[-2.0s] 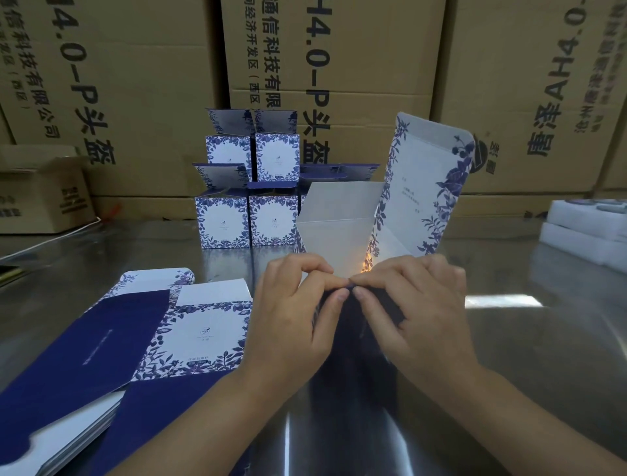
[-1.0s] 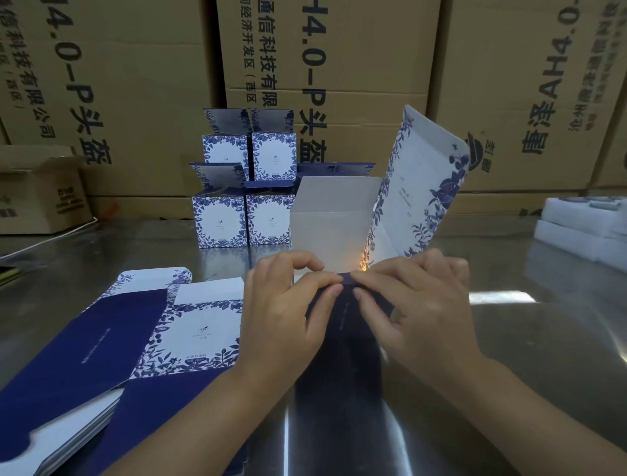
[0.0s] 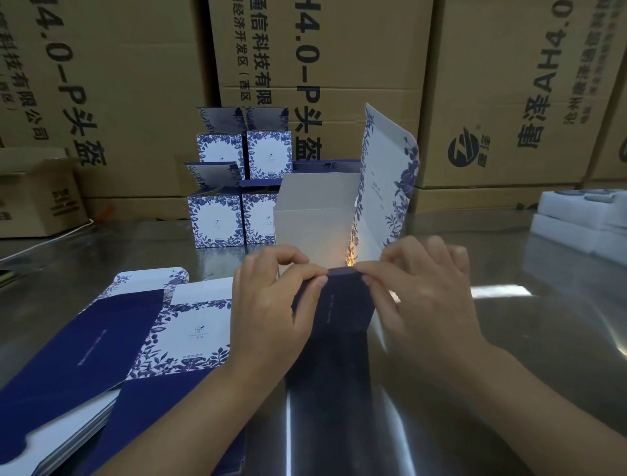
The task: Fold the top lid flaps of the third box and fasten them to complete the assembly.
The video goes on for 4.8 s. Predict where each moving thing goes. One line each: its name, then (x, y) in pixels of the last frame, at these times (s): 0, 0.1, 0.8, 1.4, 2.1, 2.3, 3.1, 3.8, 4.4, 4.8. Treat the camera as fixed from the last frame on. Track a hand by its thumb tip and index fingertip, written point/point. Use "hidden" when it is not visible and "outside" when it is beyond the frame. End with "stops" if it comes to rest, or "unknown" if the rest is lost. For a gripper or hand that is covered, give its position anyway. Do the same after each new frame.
blue and white floral box: (331, 261) (331, 261) (326, 260) (323, 259) (331, 265) (335, 269) (340, 291) (364, 301) (363, 305) (359, 308)
left hand: (316, 270)/(316, 266) (314, 269)/(315, 265) (315, 273)/(318, 270) (316, 272)/(314, 269) (316, 273)/(309, 272) (312, 275)/(311, 275) (308, 270)/(291, 219) (338, 294)/(347, 255) (343, 304)/(351, 259) (347, 303)/(339, 246)
right hand: (374, 268)/(362, 264) (377, 266)/(369, 262) (393, 270)/(386, 271) (373, 276)/(360, 267) (378, 269)/(364, 269) (382, 269)/(370, 270) (416, 246)/(397, 262) (433, 222)/(399, 236) (420, 230)/(395, 233) (407, 236)/(391, 239)

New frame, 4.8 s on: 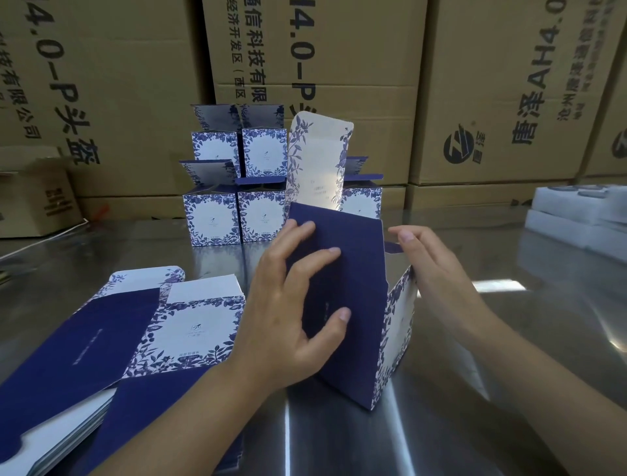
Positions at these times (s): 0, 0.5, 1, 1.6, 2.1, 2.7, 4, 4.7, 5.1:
blue and white floral box: (355, 304) (354, 302) (354, 303) (354, 310) (346, 304) (350, 292) (353, 301) (355, 299) (360, 297)
left hand: (342, 299)/(334, 242) (339, 291)/(327, 223) (337, 291)/(323, 229) (318, 276)/(324, 246) (321, 265)/(325, 253) (303, 260)/(307, 255) (320, 272)/(325, 264) (329, 272)/(324, 267) (328, 272)/(323, 268)
right hand: (403, 232)/(386, 235) (394, 236)/(369, 241) (397, 229)/(372, 241) (384, 250)/(366, 242) (354, 267)/(350, 261) (371, 256)/(364, 258) (351, 270)/(344, 270) (352, 266)/(350, 269) (350, 264)/(352, 272)

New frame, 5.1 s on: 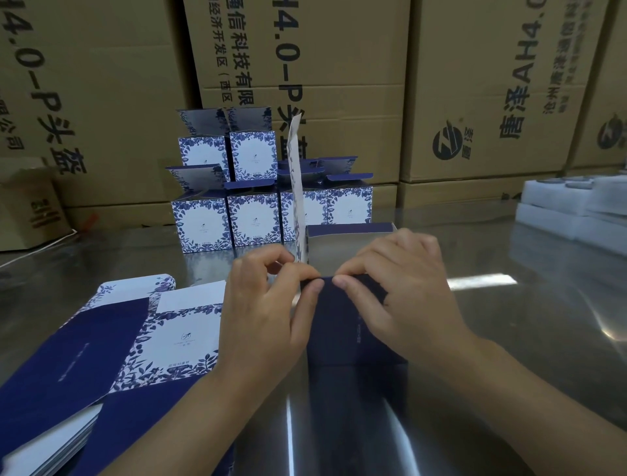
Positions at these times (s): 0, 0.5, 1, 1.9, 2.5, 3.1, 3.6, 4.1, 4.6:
blue and white floral box: (349, 299) (350, 298) (342, 299) (334, 297) (330, 297) (328, 301) (334, 310) (340, 317) (356, 331)
left hand: (315, 275)/(311, 272) (298, 267)/(296, 265) (293, 267)/(291, 262) (282, 266)/(280, 256) (259, 270)/(271, 258) (259, 269)/(273, 261) (262, 254)/(275, 250) (267, 257)/(278, 250) (277, 265)/(284, 255)
right hand: (338, 267)/(340, 275) (352, 260)/(348, 261) (343, 270)/(345, 272) (339, 272)/(349, 277) (346, 269)/(361, 279) (342, 273)/(351, 282) (413, 219)/(382, 220) (398, 226)/(385, 231) (377, 242)/(361, 247)

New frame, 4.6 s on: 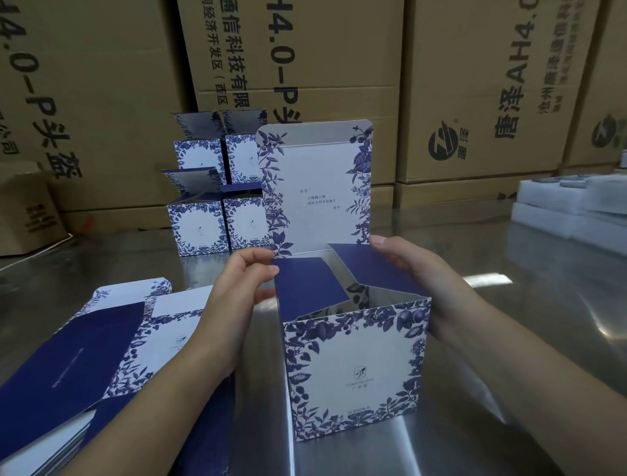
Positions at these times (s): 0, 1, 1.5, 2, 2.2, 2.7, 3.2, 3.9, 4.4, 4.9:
blue and white floral box: (351, 334) (347, 331) (347, 335) (348, 335) (348, 335) (348, 335) (341, 327) (340, 324) (337, 315) (330, 310)
left hand: (271, 268)/(278, 258) (270, 259)/(279, 239) (270, 262)/(286, 263) (262, 254)/(286, 246) (269, 260)/(288, 251) (270, 265)/(288, 251) (274, 256)/(276, 248) (264, 255)/(278, 256) (267, 256)/(279, 249) (263, 252)/(268, 255)
right hand: (370, 244)/(355, 249) (367, 252)/(358, 240) (369, 251)/(354, 247) (367, 245)/(355, 249) (372, 246)/(355, 245) (372, 250)/(357, 243) (368, 247)/(359, 245) (375, 234)/(362, 247) (371, 239)/(355, 237) (369, 245)/(356, 236)

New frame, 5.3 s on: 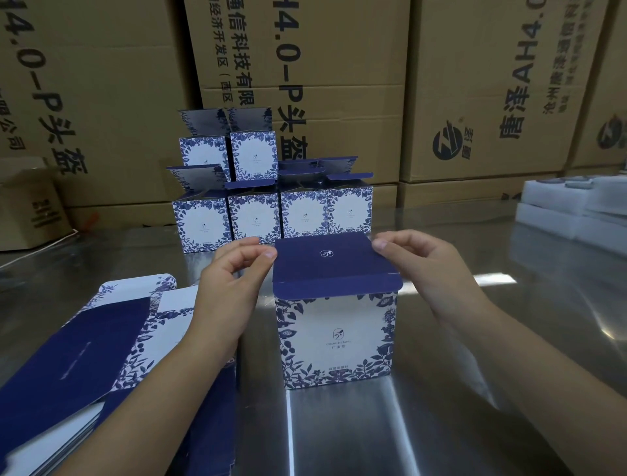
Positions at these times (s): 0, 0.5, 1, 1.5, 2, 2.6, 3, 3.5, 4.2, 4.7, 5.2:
blue and white floral box: (336, 307) (336, 309) (337, 309) (337, 312) (336, 312) (336, 311) (335, 310) (329, 305) (327, 302) (324, 295) (321, 284)
left hand: (270, 249)/(276, 252) (268, 256)/(281, 255) (316, 287)/(315, 252) (338, 292)/(335, 263) (329, 288)/(336, 266) (324, 293)/(332, 268) (318, 300)/(326, 270) (302, 292)/(312, 264) (290, 288)/(296, 268) (285, 276)/(290, 265) (286, 269)/(292, 254)
right hand: (372, 241)/(373, 248) (390, 236)/(374, 257) (346, 286)/(346, 269) (333, 294)/(329, 258) (336, 286)/(326, 265) (348, 294)/(333, 268) (351, 297)/(335, 270) (365, 291)/(354, 266) (379, 287)/(368, 266) (368, 273)/(364, 260) (353, 270)/(355, 251)

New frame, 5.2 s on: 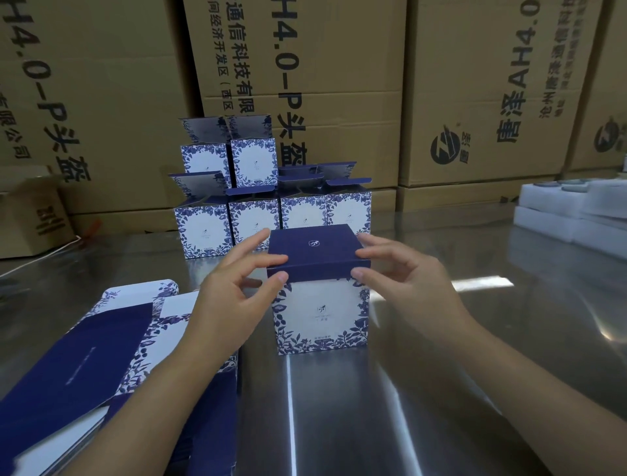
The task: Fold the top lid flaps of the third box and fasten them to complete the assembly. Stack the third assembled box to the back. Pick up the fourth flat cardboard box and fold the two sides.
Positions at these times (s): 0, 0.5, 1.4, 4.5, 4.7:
blue and white floral box: (319, 289) (322, 277) (316, 78) (293, 156) (293, 156)
flat blue and white floral box blank: (128, 377) (128, 377) hidden hidden (322, 278)
left hand: (285, 275)/(291, 260) (304, 280)/(298, 267) (287, 82)/(294, 68) unknown
right hand: (351, 275)/(352, 257) (343, 279)/(340, 262) (336, 85)/(334, 75) unknown

